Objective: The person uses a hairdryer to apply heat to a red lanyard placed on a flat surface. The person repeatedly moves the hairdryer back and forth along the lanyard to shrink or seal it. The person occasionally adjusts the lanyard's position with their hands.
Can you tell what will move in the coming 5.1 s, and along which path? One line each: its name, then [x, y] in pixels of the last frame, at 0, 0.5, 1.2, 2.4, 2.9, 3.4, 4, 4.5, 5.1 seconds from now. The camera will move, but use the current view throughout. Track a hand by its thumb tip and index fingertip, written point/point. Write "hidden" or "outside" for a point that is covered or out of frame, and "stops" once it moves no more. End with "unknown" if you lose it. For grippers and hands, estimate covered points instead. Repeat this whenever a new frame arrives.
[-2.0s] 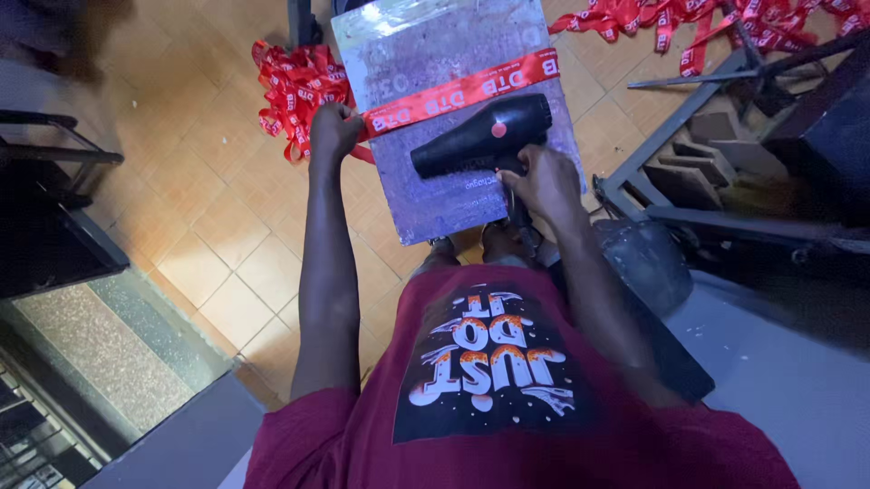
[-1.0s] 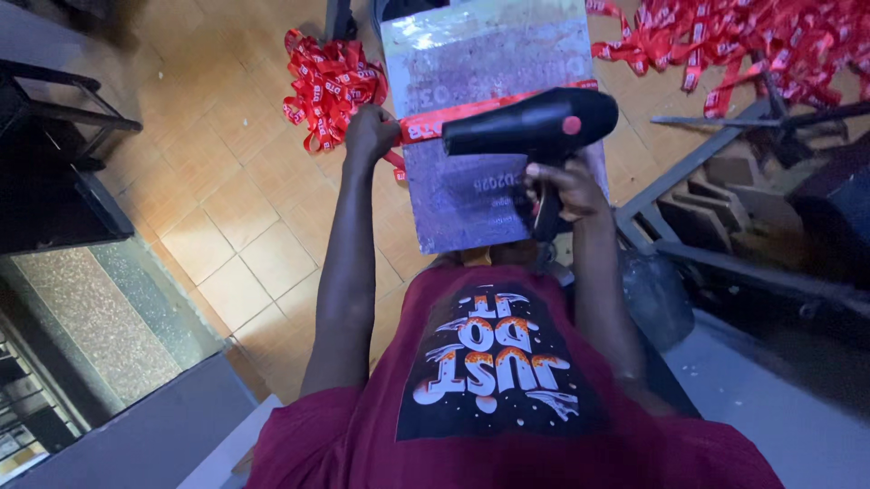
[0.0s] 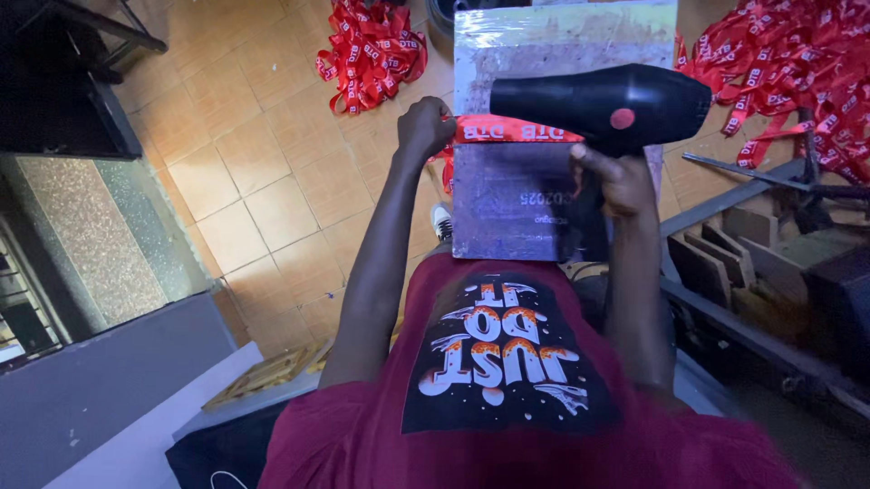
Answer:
black hairdryer: [612, 111] [575, 111] [547, 116] [554, 114] [559, 119] [557, 114] [543, 120] [554, 116] [580, 117]
red DTB lanyard: [541, 132] [517, 130] [598, 124] [608, 123] [609, 122] [607, 123] [594, 123] [609, 124] [530, 130]
left hand: [454, 123]/[448, 123] [465, 124]/[459, 126] [470, 125]/[463, 125] [467, 121]/[463, 122] [463, 120]/[459, 125] [462, 116]/[460, 122] [467, 116]/[463, 114] [466, 118]/[462, 113] [454, 122]/[447, 112]
right hand: [573, 148]/[579, 150] [538, 150]/[566, 128] [530, 157]/[557, 144] [541, 154]/[565, 141] [556, 160]/[575, 152] [557, 153]/[572, 144] [534, 161]/[561, 149] [535, 163]/[561, 147] [568, 160]/[589, 153]

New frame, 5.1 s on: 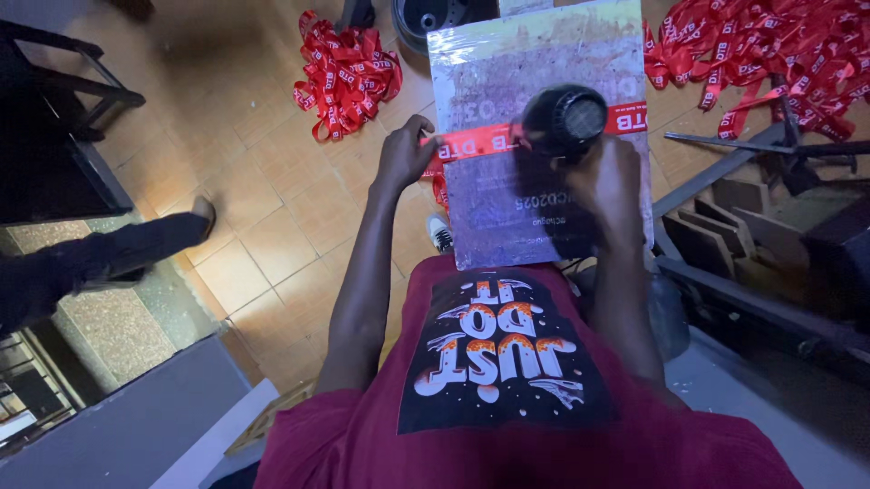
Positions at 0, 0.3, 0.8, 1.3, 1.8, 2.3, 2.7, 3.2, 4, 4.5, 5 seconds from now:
black hairdryer: [561, 121] [534, 126] [529, 131] [534, 139] [549, 134] [542, 136] [533, 137] [537, 134] [556, 128] [536, 133] [499, 136]
red DTB lanyard: [514, 137] [583, 124] [577, 126] [583, 126] [598, 121] [591, 123] [583, 125] [586, 125] [504, 140] [586, 126] [550, 130]
left hand: [439, 140]/[430, 131] [451, 144]/[442, 129] [460, 143]/[453, 128] [469, 162]/[453, 127] [469, 161]/[453, 125] [468, 161]/[452, 126] [466, 162]/[455, 128] [469, 162]/[464, 131] [463, 144]/[457, 132] [463, 140]/[456, 135] [443, 141]/[446, 130]
right hand: [555, 163]/[575, 154] [535, 166]/[553, 153] [530, 174]/[548, 160] [539, 179]/[555, 165] [551, 172]/[570, 161] [550, 173]/[564, 163] [538, 171]/[555, 165] [542, 172]/[557, 161] [560, 168]/[573, 158] [541, 171]/[555, 156] [506, 176]/[523, 157]

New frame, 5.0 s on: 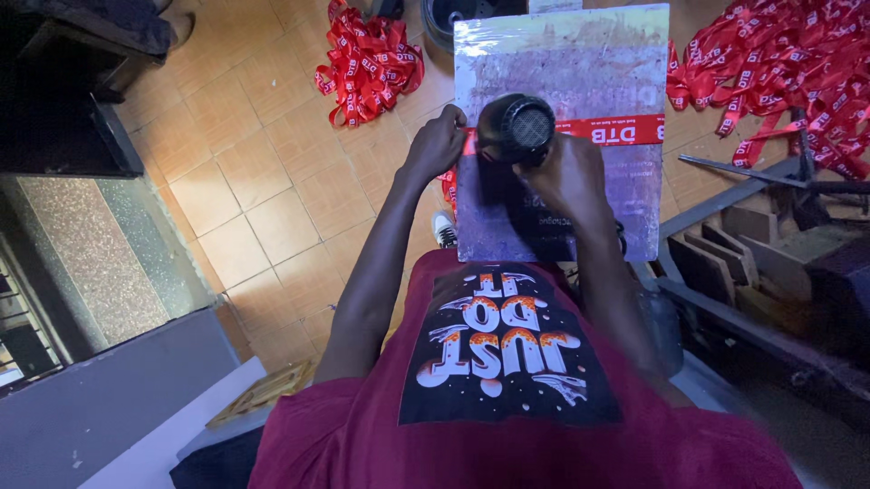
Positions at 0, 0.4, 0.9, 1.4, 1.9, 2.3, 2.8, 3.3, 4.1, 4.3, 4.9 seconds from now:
black hairdryer: [515, 129] [535, 135] [543, 134] [570, 126] [591, 132] [588, 155] [591, 181] [597, 183] [600, 196] stops
red DTB lanyard: [565, 132] [583, 132] [593, 133] [519, 139] [517, 138] [531, 130] [564, 135] stops
left hand: [459, 132]/[462, 122] [460, 134]/[462, 124] [476, 135]/[474, 121] [478, 136]/[475, 121] [478, 138]/[475, 123] [478, 134]/[474, 120] [480, 132]/[475, 120] [482, 130]/[476, 119] [487, 138]/[479, 118] stops
right hand: [517, 169]/[537, 153] [539, 174]/[555, 164] [545, 173]/[562, 162] [556, 157]/[589, 137] [562, 170]/[586, 136] [560, 184]/[579, 168] [562, 211]/[567, 211] [569, 217]/[587, 226] [576, 234]/[595, 243] [574, 228]/[593, 235] [597, 185]/[602, 197]

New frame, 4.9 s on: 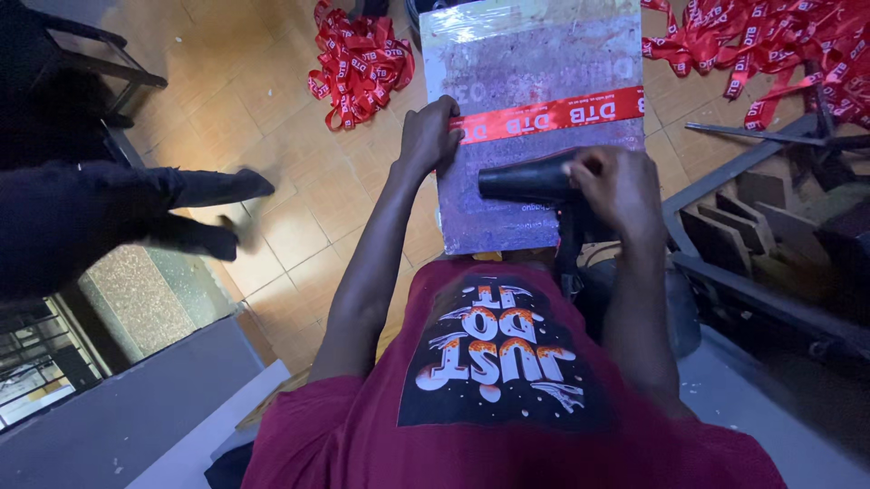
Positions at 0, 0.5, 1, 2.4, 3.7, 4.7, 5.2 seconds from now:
red DTB lanyard: [544, 118] [580, 112] [576, 116] [532, 121] [528, 122] [521, 124] [516, 124]
left hand: [461, 131]/[456, 113] [458, 131]/[454, 126] [485, 129]/[486, 120] [444, 129]/[437, 130] [435, 126]/[426, 131] [425, 128]/[418, 134] [427, 124]/[413, 128]
right hand: [568, 167]/[576, 179] [510, 110]/[500, 102] [501, 119]/[500, 120] [634, 96]/[627, 95] [627, 100]/[634, 103] [616, 100]/[626, 104] [614, 104]/[623, 106]

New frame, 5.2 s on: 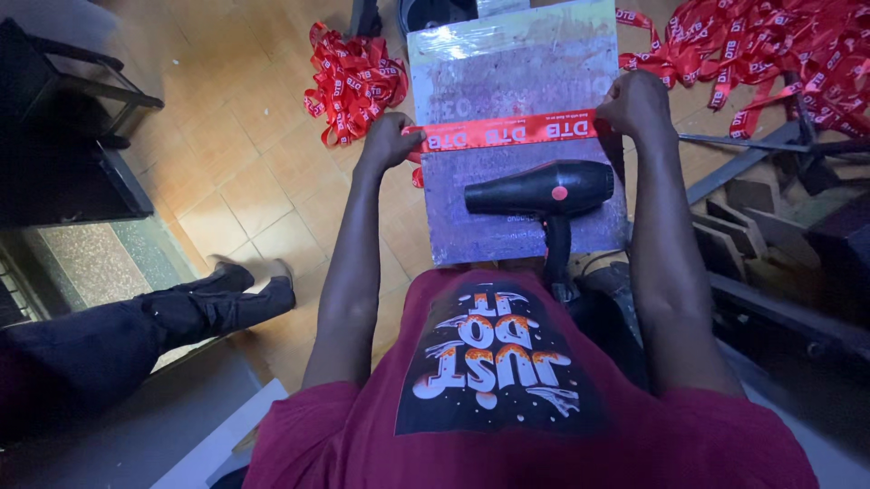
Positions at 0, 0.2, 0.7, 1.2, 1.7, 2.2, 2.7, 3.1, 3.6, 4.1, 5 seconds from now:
black hairdryer: [549, 192] [549, 192] [549, 192] [549, 192] [549, 192] [554, 197] [571, 170] [577, 154] [587, 123] [556, 112] [542, 111]
red DTB lanyard: [508, 132] [506, 133] [505, 132] [501, 133] [509, 131] [520, 133] [510, 133] [466, 140] [500, 135] stops
right hand: [602, 110]/[611, 112] [596, 111]/[609, 117] [598, 111]/[606, 111] [598, 112]/[599, 117] [609, 128]/[612, 130] [550, 231]/[573, 229] [554, 210]/[573, 187] [556, 176]/[544, 193] [566, 150]/[549, 161] [531, 156]/[533, 160] [519, 162]/[528, 155]

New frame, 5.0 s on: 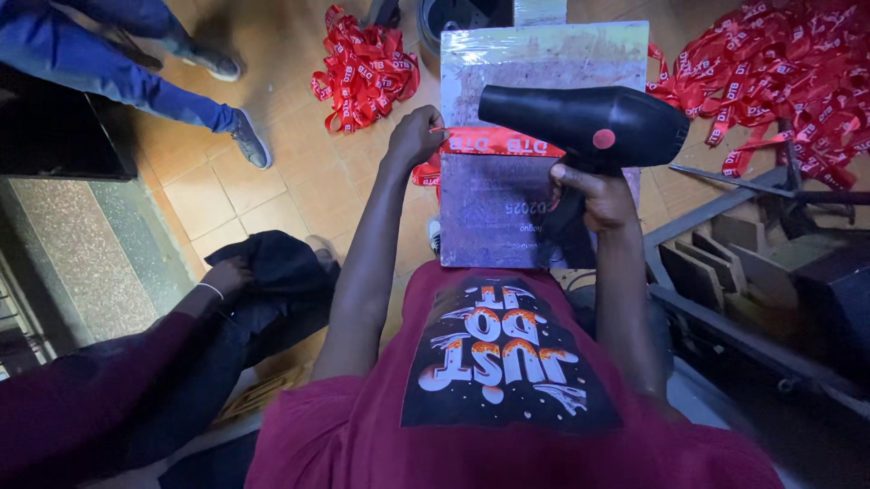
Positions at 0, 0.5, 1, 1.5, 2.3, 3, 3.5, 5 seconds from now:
black hairdryer: [593, 128] [547, 135] [531, 141] [522, 145] [500, 127] [498, 129] [530, 143] [517, 134]
red DTB lanyard: [522, 144] [465, 140] [584, 143] [574, 143] [552, 142] [548, 142] [582, 144] [567, 142]
right hand: [551, 174]/[560, 168] [509, 180]/[525, 159] [508, 183]/[534, 155] [502, 188]/[528, 165] [486, 169]/[506, 154] [488, 167]/[508, 154] [514, 183]/[537, 167] [498, 175]/[524, 159]

